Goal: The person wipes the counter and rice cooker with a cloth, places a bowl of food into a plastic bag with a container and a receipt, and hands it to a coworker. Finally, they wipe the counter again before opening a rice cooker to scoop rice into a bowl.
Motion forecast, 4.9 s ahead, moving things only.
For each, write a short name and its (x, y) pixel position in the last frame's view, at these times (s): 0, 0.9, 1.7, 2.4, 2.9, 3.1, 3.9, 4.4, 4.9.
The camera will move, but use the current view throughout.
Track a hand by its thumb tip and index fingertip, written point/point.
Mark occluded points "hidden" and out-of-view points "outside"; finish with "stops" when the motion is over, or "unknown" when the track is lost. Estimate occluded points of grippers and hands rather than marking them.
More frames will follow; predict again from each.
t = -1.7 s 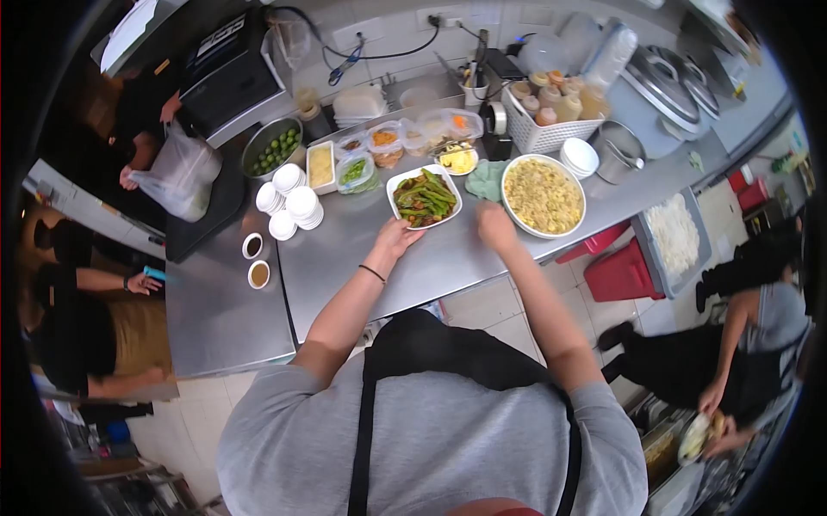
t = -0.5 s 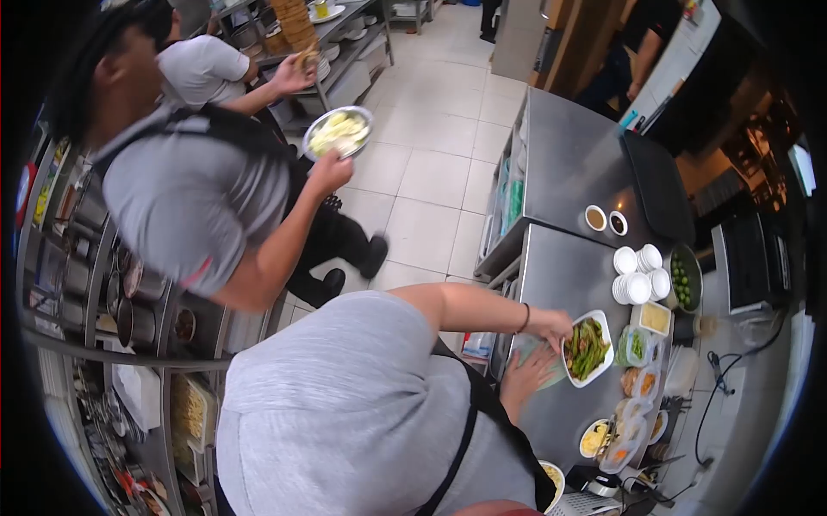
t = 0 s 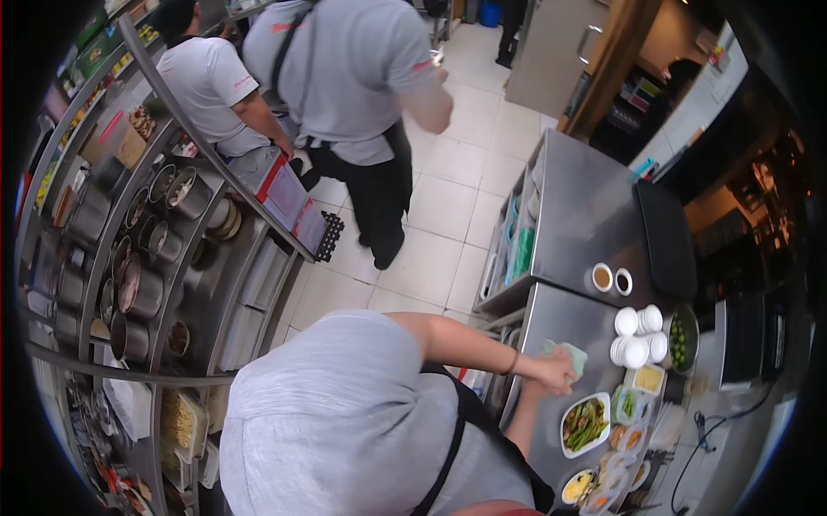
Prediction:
green cleaning cloth: (566, 359) (534, 207) (558, 125) (608, 195) (625, 154) (578, 131) (490, 216) (495, 446) (492, 489)
left hand: (572, 381)/(579, 369) (355, 256)/(347, 258) (399, 191)/(391, 193) (454, 146)/(450, 148) (439, 159)/(435, 160) (443, 159)/(437, 159) (502, 238)/(531, 250) (508, 397)/(518, 403) (520, 493)/(525, 493)
right hand: (538, 352)/(559, 344) (531, 217)/(540, 205) (542, 123)/(554, 115) (588, 196)/(608, 205) (605, 155)/(617, 157) (562, 136)/(574, 132) (497, 235)/(512, 241) (498, 437)/(493, 449) (473, 473)/(492, 474)

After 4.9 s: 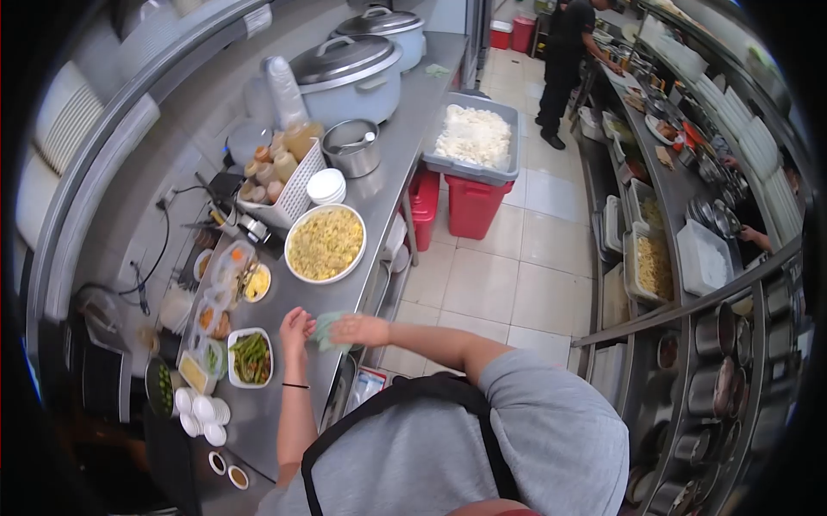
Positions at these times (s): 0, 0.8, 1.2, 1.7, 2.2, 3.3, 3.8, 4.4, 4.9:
green cleaning cloth: (328, 330) (356, 198) (335, 225) (308, 260) (308, 383) (302, 278) stops
large round bowl of fried rice: (326, 243) (348, 248) (309, 290) (276, 451) (266, 441) (260, 437) stops
paper order receipt: hidden hidden hidden (256, 20) (256, 20) (256, 20) (267, 50) (254, 81) (242, 107)
left hand: (304, 310)/(301, 305) (341, 274)/(331, 269) (316, 332)/(301, 327) (300, 475)/(289, 474) (290, 470)/(283, 470) (276, 199)/(276, 199) (253, 68)/(249, 71) (242, 90)/(242, 92) (233, 114)/(234, 113)
right hand: (351, 337)/(332, 337) (361, 199)/(346, 211) (328, 277)/(317, 286) (312, 276)/(297, 255) (319, 376)/(298, 374) (265, 22)/(273, 17) (276, 50)/(286, 43) (259, 60)/(259, 54) (266, 61)/(261, 57)

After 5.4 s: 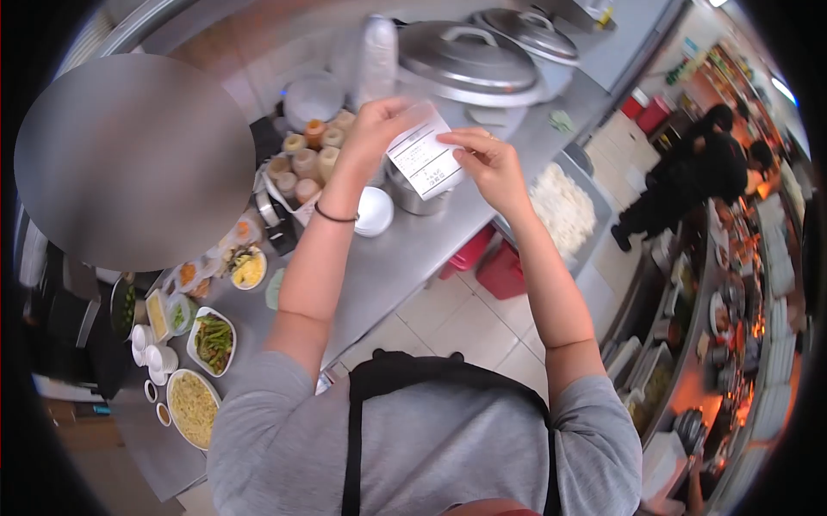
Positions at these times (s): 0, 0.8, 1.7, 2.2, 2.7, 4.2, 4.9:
paper order receipt: (426, 152) (783, 367) hidden hidden hidden hidden hidden
large metal rice cooker lid: (468, 59) (468, 59) (468, 59) (468, 59) (468, 59) (505, 20) (503, 29)
white plastic rice paddle: (433, 176) (433, 176) (433, 176) (433, 176) (431, 166) outside (506, 1)
small white bowl: (372, 210) (372, 210) (372, 210) (372, 210) (370, 207) (378, 182) (392, 167)
left hand: (420, 106)/(430, 107) (649, 270)/(645, 268) (616, 283)/(610, 279) (466, 283)/(461, 279) (352, 205)/(341, 205) (345, 226)/(336, 220) (346, 223)/(341, 223)
right hand: (462, 150)/(447, 134) (781, 380)/(786, 373) unknown

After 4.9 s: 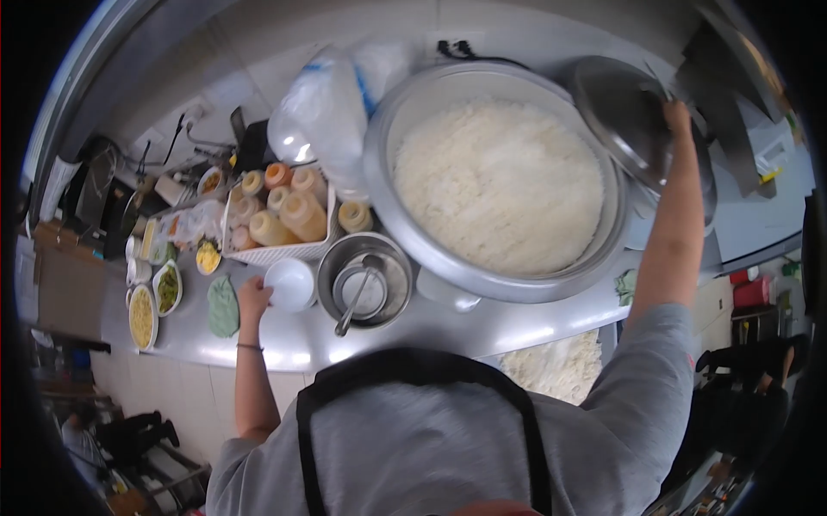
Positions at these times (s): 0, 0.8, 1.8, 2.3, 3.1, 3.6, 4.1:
white plastic rice paddle: (659, 83) (523, 106) (546, 166) (529, 190) (511, 246) (537, 137) (506, 177)
small white bowl: (288, 284) (245, 324) stops
small metal rice cup: (360, 292) (372, 293) (367, 271) (374, 270) (387, 173) (494, 151) (434, 122)
left hand: (269, 285)/(267, 282) (347, 274)/(352, 268) (338, 260)/(352, 244) (348, 259)/(356, 241) (331, 193)/(360, 172) (469, 148)/(476, 153) (395, 118)/(413, 121)
right hand: (658, 100)/(668, 100) (569, 116)/(568, 115) (533, 177)/(533, 177) (505, 203)/(508, 204) (526, 238)/(537, 246) (550, 132)/(539, 123) (495, 179)/(498, 181)

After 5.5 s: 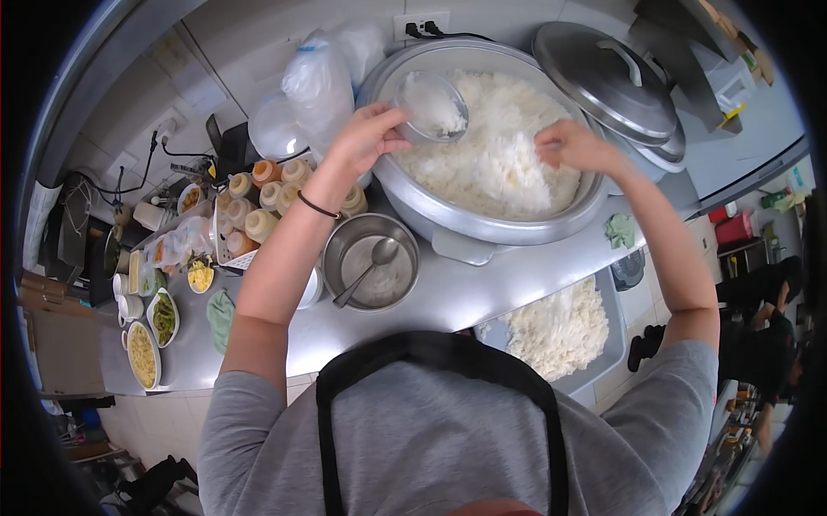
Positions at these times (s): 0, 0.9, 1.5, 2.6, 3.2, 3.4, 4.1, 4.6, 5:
white plastic rice paddle: (527, 155) (525, 113) (550, 101) (481, 95) (526, 70) (526, 77) (513, 127) (533, 129) (325, 213)
small metal rice cup: (430, 108) (467, 101) (463, 98) (475, 107) (467, 106) (463, 106) (289, 177) (256, 335) (257, 337)
left hand: (407, 106)/(410, 109) (450, 92)/(455, 97) (438, 100)/(445, 100) (447, 104)/(453, 106) (437, 101)/(446, 103) (434, 104)/(441, 106) (248, 206)/(273, 186) (243, 346)/(247, 340) (243, 352)/(250, 343)
right hand: (539, 151)/(542, 155) (517, 123)/(494, 99) (581, 117)/(560, 95) (536, 112)/(496, 93) (539, 105)/(512, 80) (537, 104)/(523, 76) (535, 137)/(527, 115) (542, 139)/(547, 118) (349, 253)/(346, 215)

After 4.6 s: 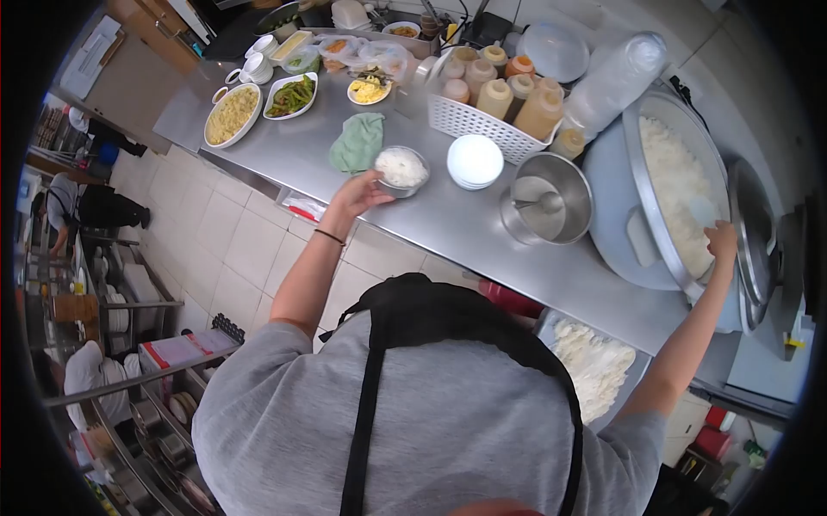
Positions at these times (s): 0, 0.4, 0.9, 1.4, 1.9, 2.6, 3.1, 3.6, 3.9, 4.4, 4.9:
white plastic rice paddle: (706, 215) (622, 135) (401, 175) (398, 179) (417, 156) (412, 156) (410, 171) (554, 178) (539, 189) (538, 200) hidden
small metal rice cup: (401, 170) (398, 174) (402, 173) (406, 174) (400, 174) (401, 176) (402, 175) (405, 171) (409, 170) (420, 217) (463, 382)
left hand: (382, 168)/(386, 168) (373, 173)/(379, 174) (389, 151)/(390, 152) (402, 167)/(397, 155) (375, 161)/(371, 161) (381, 179)/(380, 176) (387, 186)/(384, 184) (389, 174)/(383, 175) (388, 173)/(390, 173) (397, 206)/(405, 210) (449, 369)/(457, 367)
right hand: (707, 226)/(717, 218) (622, 174)/(639, 152) (407, 192)/(409, 173) (412, 189)/(410, 172) (422, 169)/(426, 169) (417, 175)/(421, 169) (411, 183)/(417, 175) (559, 185)/(566, 187) (557, 178)/(565, 182) (565, 340)/(594, 325) outside

